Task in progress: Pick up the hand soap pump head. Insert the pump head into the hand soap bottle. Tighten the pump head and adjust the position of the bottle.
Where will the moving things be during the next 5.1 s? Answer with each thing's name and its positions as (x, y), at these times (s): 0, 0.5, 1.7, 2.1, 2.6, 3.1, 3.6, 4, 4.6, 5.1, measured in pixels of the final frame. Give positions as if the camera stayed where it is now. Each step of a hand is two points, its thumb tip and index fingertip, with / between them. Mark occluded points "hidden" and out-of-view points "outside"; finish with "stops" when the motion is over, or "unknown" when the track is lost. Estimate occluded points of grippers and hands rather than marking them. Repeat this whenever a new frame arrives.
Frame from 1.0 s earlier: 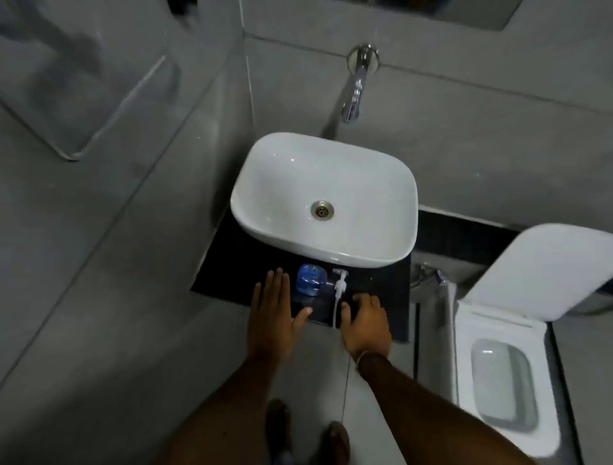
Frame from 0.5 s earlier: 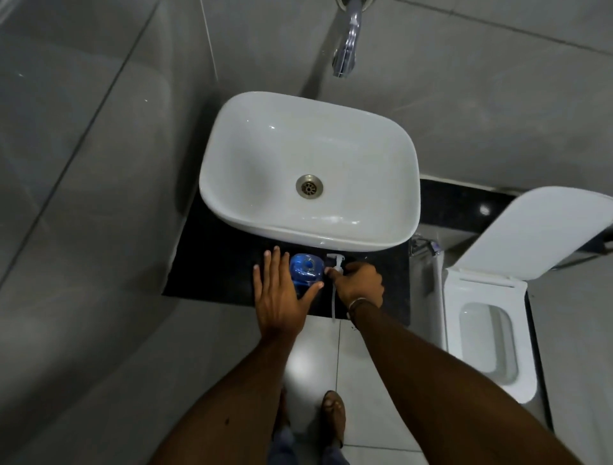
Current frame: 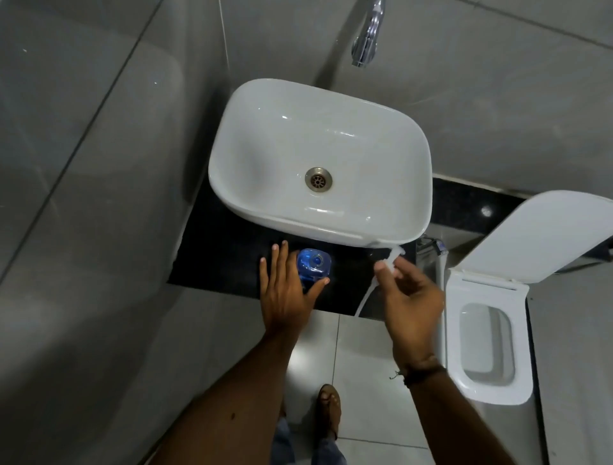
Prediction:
white soap pump head: (386, 267) (351, 234) (316, 257) stops
left hand: (324, 276)/(290, 251) (324, 276)/(290, 251) (311, 269)/(290, 252) (303, 272)/(290, 252) (312, 269)/(290, 252) (312, 270)/(288, 252) stops
right hand: (380, 269)/(387, 261) (348, 242)/(356, 232) (313, 276)/(323, 253) (305, 280)/(327, 251) (315, 275)/(330, 246) (308, 274)/(320, 244) (312, 270)/(316, 251) (310, 273)/(333, 240) (316, 262)/(322, 265) (316, 262)/(320, 268)

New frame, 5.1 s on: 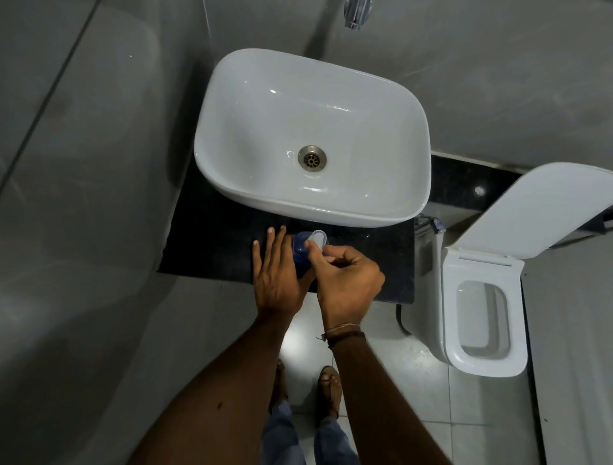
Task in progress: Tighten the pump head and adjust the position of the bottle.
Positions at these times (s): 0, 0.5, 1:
white soap pump head: (317, 240) (317, 244) (229, 221)
blue hand soap bottle: (306, 248) (308, 251) (228, 231)
left hand: (312, 256)/(289, 237) (306, 266)/(288, 240) (221, 247)/(207, 223)
right hand: (313, 243)/(318, 250) (317, 272)/(324, 232) (232, 248)/(239, 211)

